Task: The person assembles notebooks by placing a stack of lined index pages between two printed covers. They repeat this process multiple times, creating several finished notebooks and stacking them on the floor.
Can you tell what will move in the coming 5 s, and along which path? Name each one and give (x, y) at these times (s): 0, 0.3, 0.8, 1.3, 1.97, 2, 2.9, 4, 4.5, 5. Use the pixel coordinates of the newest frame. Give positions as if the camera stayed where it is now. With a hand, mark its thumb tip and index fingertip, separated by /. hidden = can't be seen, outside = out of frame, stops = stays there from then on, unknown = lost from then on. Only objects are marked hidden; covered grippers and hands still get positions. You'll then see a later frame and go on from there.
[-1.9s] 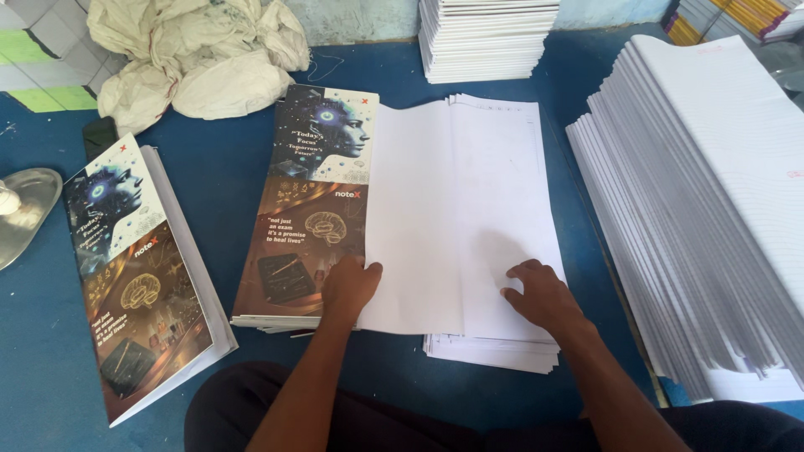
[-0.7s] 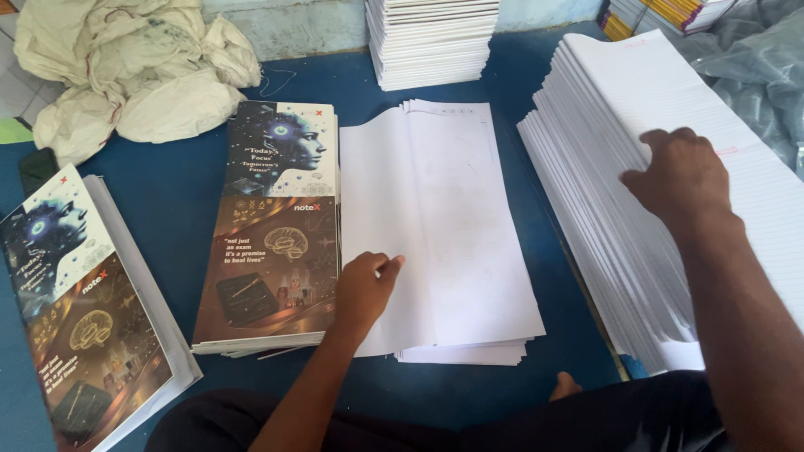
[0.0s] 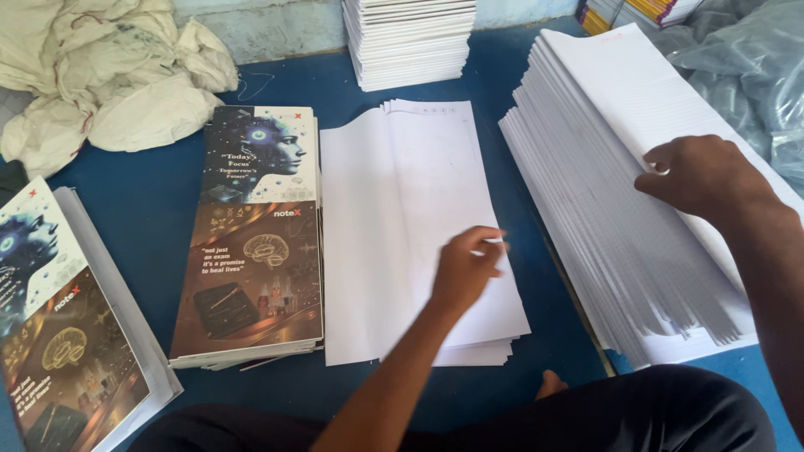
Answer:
folded white index sheet: (412, 230) (412, 230) (412, 230) (412, 230) (412, 230) (412, 230) (398, 230) (393, 228) (405, 206) (445, 217)
folded bundle of lined pages: (666, 151) (672, 157) (662, 174) (650, 185) (629, 192) (626, 192) (510, 188) (459, 220) (463, 220) (494, 223)
left hand: (503, 245)/(502, 236) (624, 246)/(602, 249) (653, 250)/(610, 220) (614, 248)/(598, 226) (574, 249)/(563, 224) (573, 249)/(562, 224) (374, 320)/(351, 298) (391, 344)/(388, 305) (370, 298)/(352, 251) (412, 262)/(383, 235)
right hand: (646, 186)/(657, 162) (617, 181)/(637, 158) (579, 178)/(605, 171) (629, 175)/(690, 192) (674, 178)/(687, 199) (675, 179)/(683, 199) (541, 193)/(547, 170) (484, 221)/(492, 200) stops

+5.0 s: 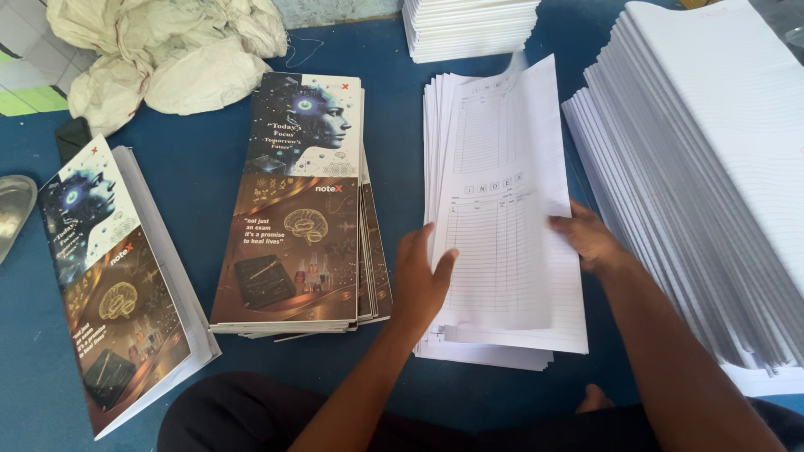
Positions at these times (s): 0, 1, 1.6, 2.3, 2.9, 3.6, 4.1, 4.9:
folded white index sheet: (496, 207) (486, 207) (481, 194) (480, 195) (480, 195) (478, 196) (471, 233) (470, 232)
left hand: (458, 254)/(428, 223) (416, 223)/(432, 227) (416, 199)/(432, 203) (410, 195)/(428, 194) (410, 195)/(428, 196) (433, 195)/(439, 198) (427, 221)/(430, 221) (426, 224)/(428, 227)
right hand: (545, 218)/(551, 197) (524, 218)/(525, 197) (520, 215)/(517, 190) (513, 214)/(512, 195) (513, 215)/(508, 196) (504, 216)/(509, 208) (498, 222)/(506, 222) (503, 215)/(504, 232)

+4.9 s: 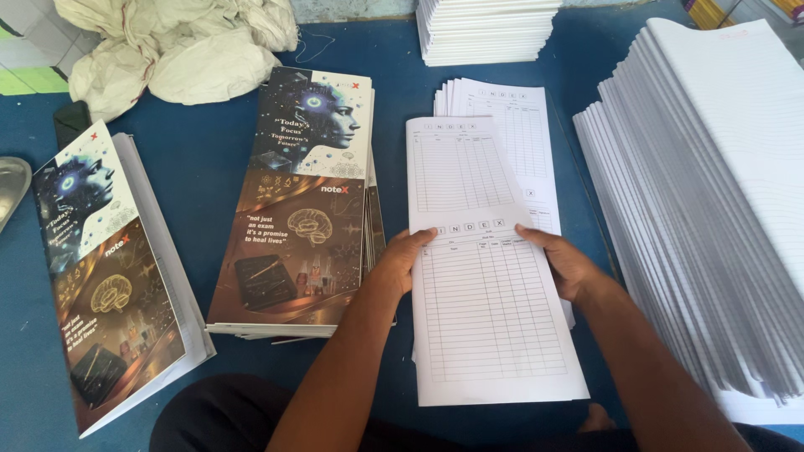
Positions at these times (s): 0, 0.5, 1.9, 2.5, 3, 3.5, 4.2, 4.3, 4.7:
folded white index sheet: (481, 241) (476, 241) (512, 219) (510, 220) (500, 223) (446, 215) (438, 212) (448, 202) (461, 200)
printed noteX notebook cover: (303, 190) (303, 190) (326, 199) (337, 188) (338, 190) (350, 182) (361, 182) (366, 180) (374, 179)
left hand: (435, 230)/(437, 232) (432, 230)/(433, 232) (366, 338)/(362, 278) (362, 254)/(349, 252) (314, 228)/(330, 265) (326, 235)/(350, 232) (338, 215)/(297, 214) (339, 215)/(311, 215) (313, 212)/(324, 201)
right hand: (517, 226)/(515, 242) (501, 247)/(503, 239) (545, 231)/(546, 215) (543, 232)/(542, 219) (531, 234)/(533, 221) (474, 219)/(472, 204) (447, 212)/(446, 199) stops

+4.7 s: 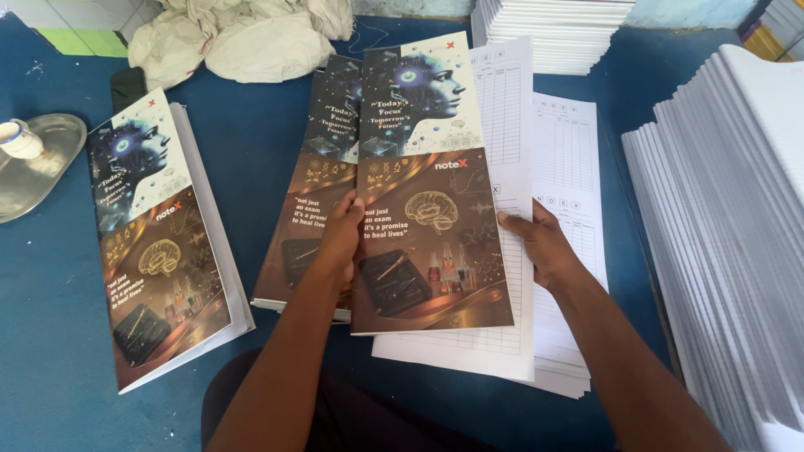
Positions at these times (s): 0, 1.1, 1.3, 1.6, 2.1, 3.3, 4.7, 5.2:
folded white index sheet: (510, 207) (537, 222) (543, 221) hidden hidden hidden hidden hidden
printed noteX notebook cover: (423, 176) (453, 196) (458, 190) (477, 201) (503, 219) stops
left hand: (360, 202)/(370, 192) (371, 195)/(384, 187) (372, 192)/(386, 185) (394, 207)/(409, 192) (423, 206)/(444, 202) (425, 208)/(443, 205) (465, 223)/(453, 204) (460, 239)/(452, 205)
right hand: (501, 217)/(497, 201) (514, 222)/(507, 199) (520, 216)/(511, 195) (536, 228)/(530, 205) (555, 264)/(551, 228) (555, 263)/(547, 238) (553, 264)/(552, 244) (566, 242)/(557, 232)

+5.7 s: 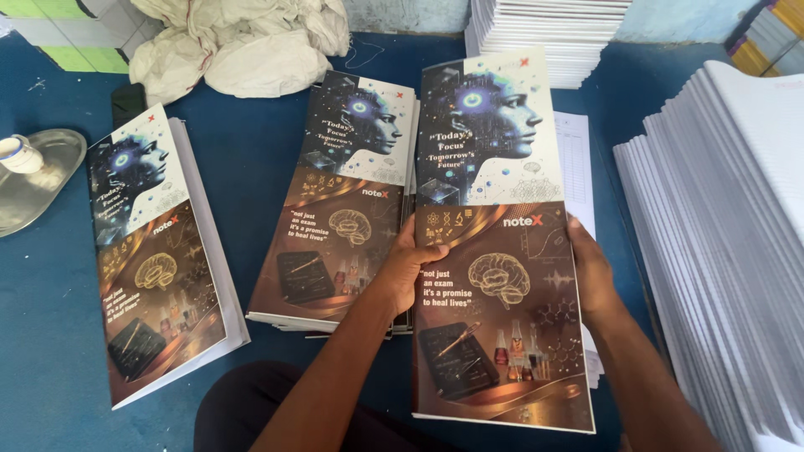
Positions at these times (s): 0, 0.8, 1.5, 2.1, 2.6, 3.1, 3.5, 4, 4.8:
printed noteX notebook cover: (494, 226) (478, 210) (377, 152) (145, 139) (91, 192) (137, 248) (144, 239) (148, 238) (154, 237)
left hand: (449, 249)/(440, 214) (427, 174)/(422, 168) (315, 121)/(305, 110) (77, 98)/(62, 79) (39, 176)/(31, 158) (100, 228)/(98, 224) (111, 232)/(109, 221) (115, 229)/(100, 218) (130, 237)/(118, 215)
right hand: (576, 220)/(551, 215) (534, 202)/(538, 181) (456, 239)/(456, 205) (250, 232)/(256, 183) (181, 279)/(199, 248) (196, 295)/(208, 256) (202, 291)/(213, 259) (206, 290)/(213, 250) (210, 294)/(214, 266)

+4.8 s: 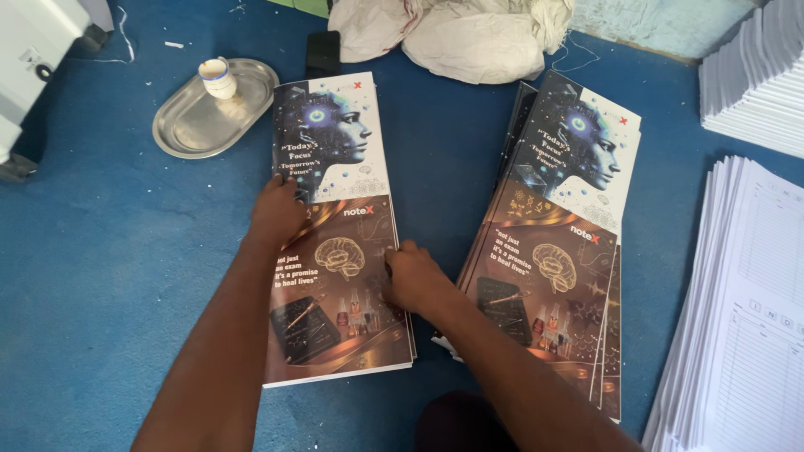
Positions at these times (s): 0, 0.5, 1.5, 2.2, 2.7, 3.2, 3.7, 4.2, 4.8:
left hand: (299, 203)/(292, 177) (301, 205)/(285, 175) (301, 211)/(274, 208) (395, 193)/(392, 168) (570, 272)/(570, 247) (667, 344)/(661, 330) outside/(721, 434) (691, 445)/(691, 433) outside/(699, 435)
right hand: (387, 299)/(391, 267) (382, 300)/(389, 266) (384, 292)/(390, 254) (446, 259)/(455, 218) (566, 301)/(576, 258) (660, 367)/(674, 327) (759, 413)/(779, 393) outside outside

